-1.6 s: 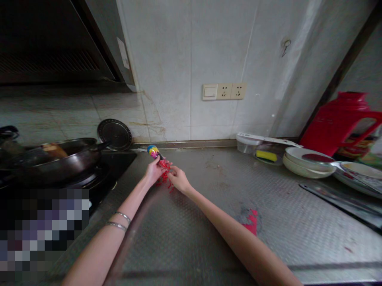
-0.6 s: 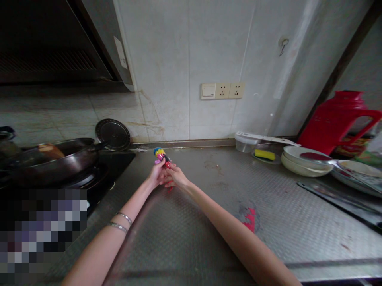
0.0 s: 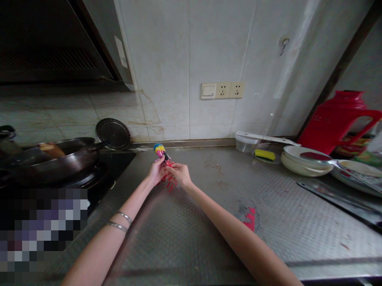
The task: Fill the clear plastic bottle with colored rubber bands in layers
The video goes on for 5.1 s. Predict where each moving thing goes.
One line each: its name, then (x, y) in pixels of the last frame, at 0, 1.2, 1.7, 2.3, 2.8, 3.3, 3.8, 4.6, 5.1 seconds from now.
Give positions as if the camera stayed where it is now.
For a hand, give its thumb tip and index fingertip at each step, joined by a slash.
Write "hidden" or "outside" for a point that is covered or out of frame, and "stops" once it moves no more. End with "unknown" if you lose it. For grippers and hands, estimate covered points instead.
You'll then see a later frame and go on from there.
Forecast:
bunch of colored rubber bands: (169, 176) (165, 184) (165, 184) (165, 184) (165, 184) (163, 181) (165, 184) stops
left hand: (165, 156)/(170, 158) (166, 157)/(169, 160) (172, 162)/(173, 162) (166, 157)/(172, 160) (164, 155)/(168, 156) (161, 157)/(161, 153) (166, 157)/(168, 157) (168, 158)/(173, 155) (163, 156)/(167, 154)
right hand: (166, 166)/(168, 169) (167, 177)/(168, 159) (163, 175)/(165, 163) (166, 166)/(165, 164) (168, 167)/(170, 169) (166, 175)/(169, 168) (167, 174)/(169, 159) (162, 171)/(167, 158) (167, 166)/(164, 167)

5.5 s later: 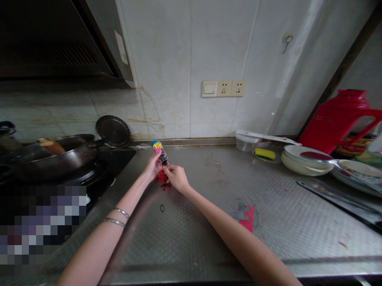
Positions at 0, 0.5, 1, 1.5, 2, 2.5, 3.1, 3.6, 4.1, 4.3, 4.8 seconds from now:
clear plastic bottle: (160, 153) (159, 152) (159, 152) (164, 151) (167, 153) (162, 153) (158, 151) (169, 153) (164, 151) stops
left hand: (161, 152)/(164, 154) (161, 152)/(162, 153) (160, 152)/(163, 152) (166, 154)/(172, 154) (168, 156)/(173, 155) (163, 154)/(166, 153) (160, 153)/(162, 150) (171, 158)/(175, 153) (167, 157)/(170, 152) (165, 155)/(168, 152) (166, 154)/(167, 151)
right hand: (165, 169)/(165, 175) (166, 173)/(166, 179) (168, 170)/(166, 162) (168, 171)/(170, 156) (163, 170)/(167, 158) (167, 164)/(165, 166) (165, 175)/(167, 163) (166, 174)/(171, 156) (163, 170)/(164, 159) (166, 165)/(163, 161) (169, 162)/(167, 163)

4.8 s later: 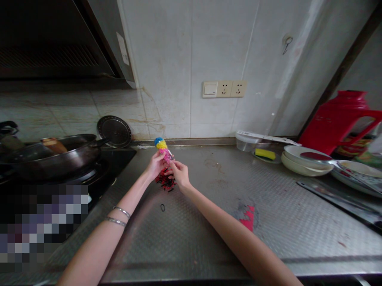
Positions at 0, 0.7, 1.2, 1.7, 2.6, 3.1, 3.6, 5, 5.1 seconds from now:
clear plastic bottle: (163, 149) (160, 148) (172, 152) (168, 150) (164, 150) (160, 148) (162, 151) stops
left hand: (166, 154)/(167, 151) (165, 155)/(165, 150) (173, 158)/(177, 152) (170, 157)/(174, 150) (165, 155)/(168, 153) (162, 156)/(161, 148) (165, 154)/(169, 152) (164, 155)/(167, 151) (164, 155)/(166, 151)
right hand: (170, 161)/(167, 163) (170, 172)/(169, 163) (165, 172)/(169, 157) (166, 172)/(168, 157) (168, 162)/(166, 163) (165, 174)/(169, 171) (167, 172)/(168, 156) (167, 165)/(168, 168) (166, 168)/(169, 169)

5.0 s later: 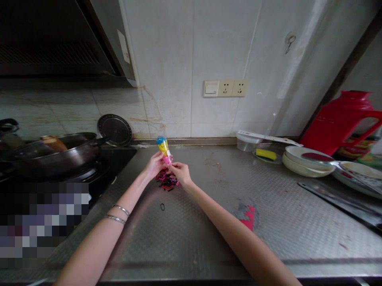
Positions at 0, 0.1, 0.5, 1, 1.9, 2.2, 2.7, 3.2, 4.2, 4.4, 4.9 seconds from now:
clear plastic bottle: (164, 149) (164, 149) (162, 150) (172, 150) (166, 149) (164, 149) (163, 148) (174, 153) (174, 150) stops
left hand: (164, 154)/(167, 150) (164, 155)/(166, 150) (163, 154)/(165, 150) (171, 156)/(176, 151) (165, 155)/(169, 151) (164, 154)/(167, 149) (165, 157)/(165, 151) (171, 165)/(174, 155) (164, 159)/(167, 155) stops
right hand: (168, 165)/(168, 167) (166, 167)/(169, 169) (166, 170)/(167, 163) (166, 171)/(172, 157) (166, 165)/(164, 163) (167, 165)/(165, 163) (168, 168)/(171, 165) (170, 158)/(174, 148) (171, 154)/(173, 146) (170, 155)/(173, 147) (169, 155)/(170, 142)

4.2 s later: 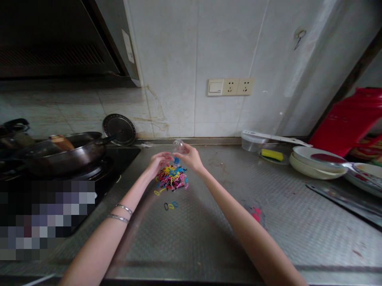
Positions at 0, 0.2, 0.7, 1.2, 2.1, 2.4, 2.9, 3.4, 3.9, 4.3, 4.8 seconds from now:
clear plastic bottle: (178, 149) (178, 149) (176, 148) (175, 149) (185, 148) (187, 147) (187, 145) (181, 151) (180, 144) (175, 146) (174, 145)
pink bottle cap: hidden hidden hidden (163, 158) (163, 157) (165, 152) (171, 146) (170, 147) (167, 146) (167, 151) (165, 148)
left hand: (168, 159)/(171, 154) (168, 159)/(170, 155) (168, 158)/(169, 156) (168, 155)/(172, 153) (166, 160)/(164, 156) (168, 153)/(167, 152) (174, 142)/(175, 144) (173, 144)/(174, 145) (172, 148)/(172, 144) (170, 154)/(171, 151) (169, 150)/(170, 147)
right hand: (175, 154)/(177, 145) (174, 154)/(176, 146) (173, 154)/(174, 142) (169, 155)/(171, 146) (185, 145)/(191, 138) (189, 144)/(197, 140) (189, 146)/(196, 143) (181, 159)/(184, 153) (177, 153)/(180, 147) (173, 153)/(175, 147) (173, 153)/(175, 147)

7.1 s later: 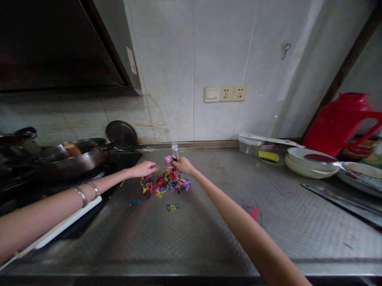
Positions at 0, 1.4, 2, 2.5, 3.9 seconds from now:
left hand: (159, 169)/(155, 173) (156, 161)/(160, 159) (168, 178)/(168, 173) (165, 162)/(162, 165) unknown
right hand: (172, 162)/(174, 166) (172, 159)/(174, 162) (172, 182)/(172, 174) (176, 162)/(178, 167) (173, 171)/(167, 169)

